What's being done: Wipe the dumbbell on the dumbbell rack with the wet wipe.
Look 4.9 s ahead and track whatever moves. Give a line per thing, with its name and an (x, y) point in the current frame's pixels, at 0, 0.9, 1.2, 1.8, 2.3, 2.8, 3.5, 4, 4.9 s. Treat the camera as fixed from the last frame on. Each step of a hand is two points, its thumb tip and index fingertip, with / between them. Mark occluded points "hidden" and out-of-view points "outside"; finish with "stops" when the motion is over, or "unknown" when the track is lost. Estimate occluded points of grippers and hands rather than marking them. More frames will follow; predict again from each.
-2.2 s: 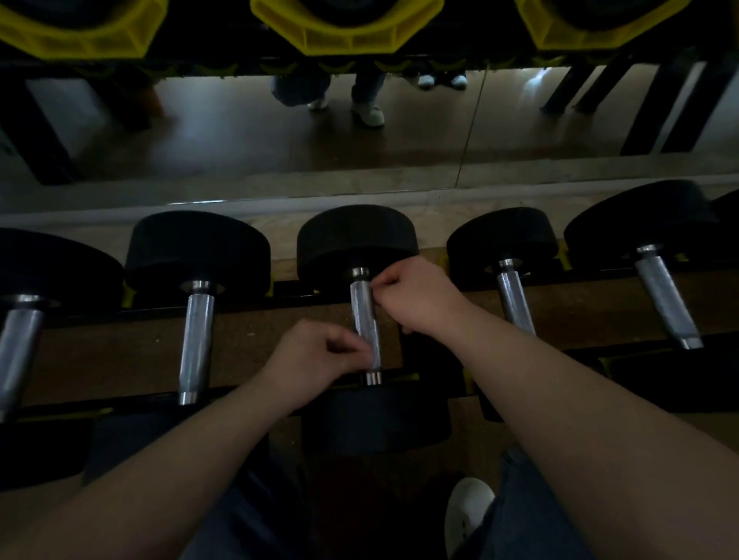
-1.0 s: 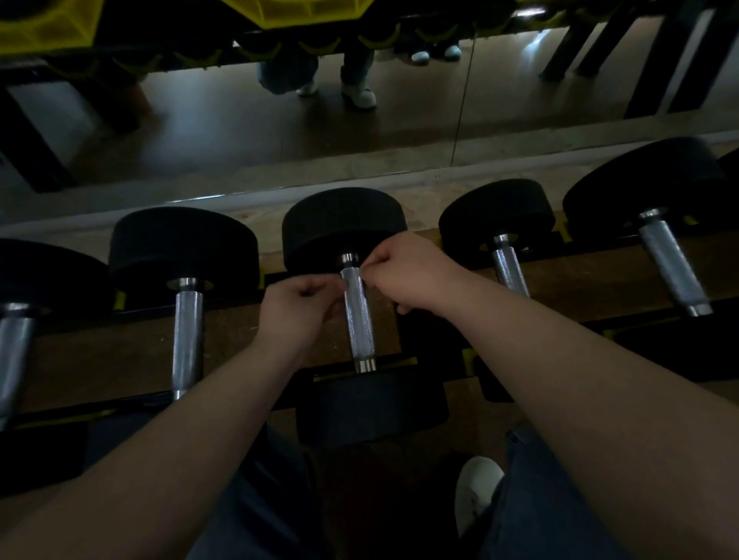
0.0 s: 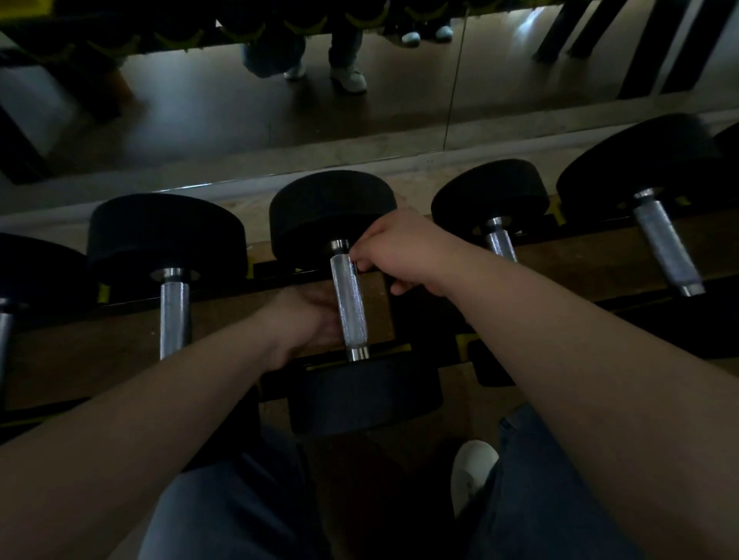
small white wet wipe: hidden hidden hidden hidden (343, 272) (294, 276) (216, 283) (159, 334) (159, 365)
left hand: (339, 315)/(350, 309) (324, 317)/(358, 287) (324, 327)/(359, 304) (338, 337)/(350, 330) (338, 278)/(340, 265) (348, 318)/(342, 296) (174, 301)/(174, 280) (159, 340)/(161, 294) (137, 356)/(160, 304)
right hand: (354, 255)/(351, 259) (380, 267)/(379, 276) (394, 307)/(383, 298) (390, 305)/(382, 295) (341, 275)/(337, 264) (359, 301)/(353, 292) (215, 283)/(208, 275) (160, 339)/(157, 337) (155, 362)/(154, 367)

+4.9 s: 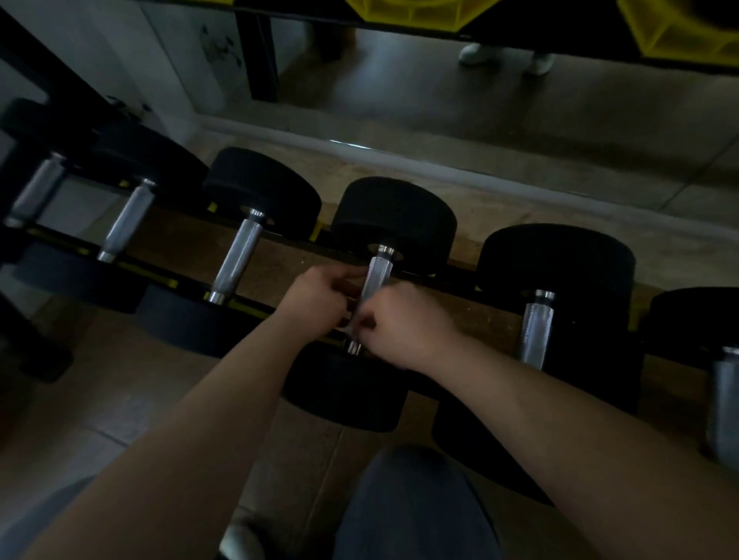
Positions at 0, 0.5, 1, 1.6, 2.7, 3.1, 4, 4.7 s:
small white wet wipe: (354, 324) (378, 269) (386, 282) (385, 271) (393, 264) (381, 283) (353, 328) (350, 280)
left hand: (343, 309)/(368, 272) (351, 299)/(376, 291) (349, 300)/(370, 296) (334, 296)/(363, 285) (350, 289)/(373, 280) (351, 289)/(373, 280) (341, 301)/(369, 280) (352, 283)/(364, 274)
right hand: (354, 322)/(349, 323) (379, 271)/(377, 272) (386, 281)/(382, 283) (390, 270)/(385, 273) (398, 261)/(388, 268) (387, 292)/(380, 298) (348, 327)/(359, 328) (348, 282)/(348, 277)

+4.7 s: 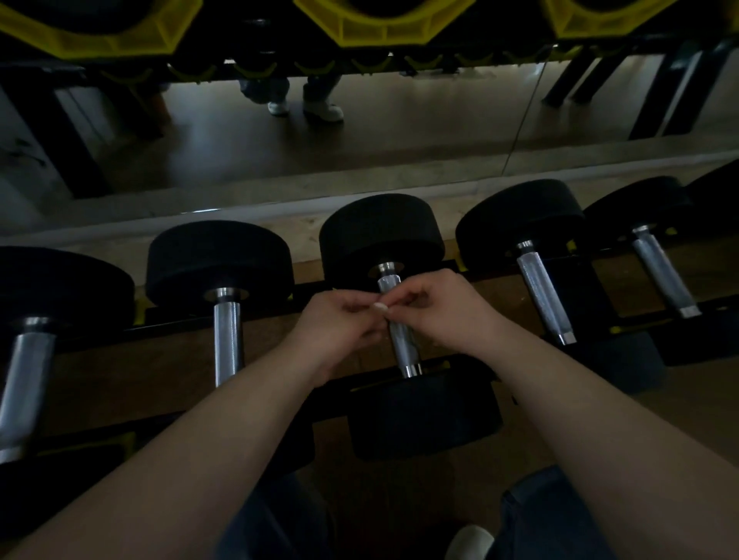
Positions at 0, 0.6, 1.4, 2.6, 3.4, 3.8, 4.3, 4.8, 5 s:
small white wet wipe: (380, 307) (390, 343) (401, 338) hidden (379, 299) (413, 290) (416, 337) stops
left hand: (385, 308)/(387, 296) (390, 344)/(390, 345) (404, 332)/(404, 334) (383, 322)/(394, 320) (369, 300)/(381, 298) (394, 293)/(387, 299) (392, 295)/(384, 292) stops
right hand: (382, 309)/(378, 304) (415, 290)/(401, 281) (413, 284)/(400, 285) (418, 291)/(411, 297) (405, 292)/(397, 287) (410, 289)/(409, 288) (418, 331)/(404, 327) (415, 330)/(406, 328) (416, 331)/(401, 332)

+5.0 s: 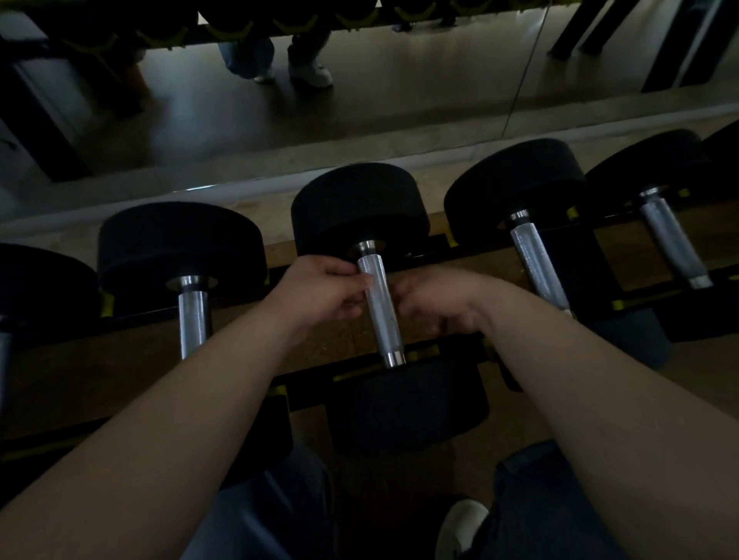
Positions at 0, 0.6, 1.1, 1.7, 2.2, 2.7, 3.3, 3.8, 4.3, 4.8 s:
small white wet wipe: (402, 326) (404, 331) (393, 338) (187, 304) (175, 351) (171, 361) (184, 304) (190, 301) (200, 309) (204, 307)
left hand: (372, 278)/(367, 272) (374, 276)/(367, 273) (371, 297)/(369, 287) (176, 333)/(169, 302) (163, 346)/(186, 306) (166, 374)/(183, 318) (167, 368)/(186, 325) (171, 368)/(193, 329) (186, 351)/(189, 321) (189, 345)/(187, 318)
right hand: (400, 314)/(385, 316) (399, 326)/(398, 325) (386, 332)/(389, 326) (190, 302)/(187, 294) (178, 357)/(173, 356) (173, 354)/(171, 357) (183, 300)/(182, 305) (191, 298)/(189, 302) (196, 304)/(196, 307) (203, 313)/(194, 307)

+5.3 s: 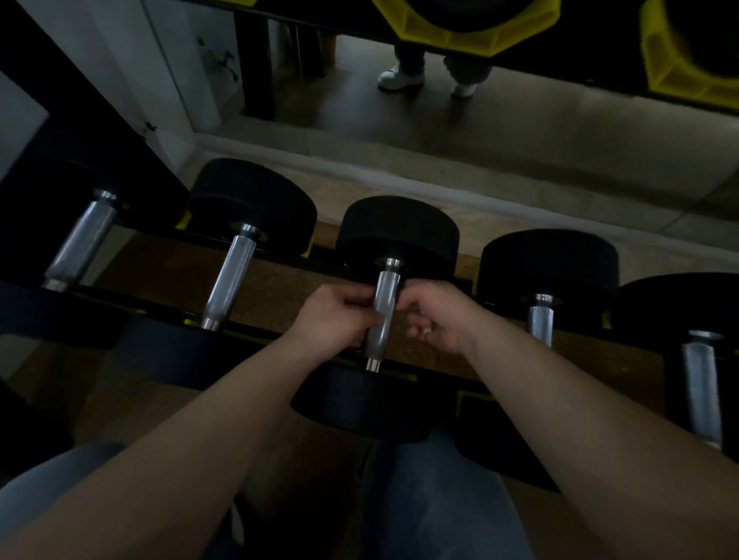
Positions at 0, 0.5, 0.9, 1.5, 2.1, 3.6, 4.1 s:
small white wet wipe: hidden hidden hidden hidden (383, 276) hidden (372, 287)
left hand: (382, 313)/(385, 292) (380, 309)/(385, 300) (376, 298)/(386, 296) (375, 292)/(381, 287) (387, 273)/(390, 275) (373, 290)/(388, 290) (370, 292)/(379, 287)
right hand: (397, 311)/(390, 296) (398, 321)/(391, 307) (380, 300)/(381, 294) (388, 291)/(390, 281) (386, 287)/(389, 281) (392, 285)/(398, 277) (398, 283)/(397, 284)

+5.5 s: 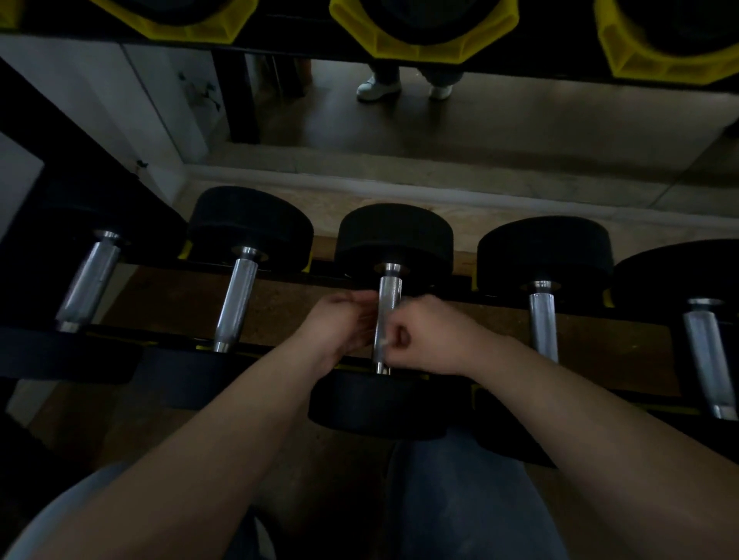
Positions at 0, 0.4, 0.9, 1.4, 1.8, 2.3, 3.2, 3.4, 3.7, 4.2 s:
small white wet wipe: (382, 345) (382, 284) (401, 312) (401, 318) (400, 323) (400, 330) (323, 286) (261, 285) (229, 262) (239, 267)
left hand: (366, 307)/(379, 296) (363, 304)/(383, 295) (366, 305)/(384, 296) (368, 307)/(384, 297) (364, 304)/(377, 296) (372, 306)/(381, 299) (312, 292)/(324, 277) (228, 288)/(247, 272) (220, 294)/(226, 269) (218, 292)/(229, 267)
right hand: (382, 346)/(390, 344) (384, 288)/(378, 286) (398, 313)/(392, 316) (403, 330)/(387, 320) (400, 334)/(380, 331) (395, 338)/(392, 327) (321, 279)/(321, 271) (263, 277)/(260, 269) (231, 258)/(234, 253) (239, 258)/(238, 257)

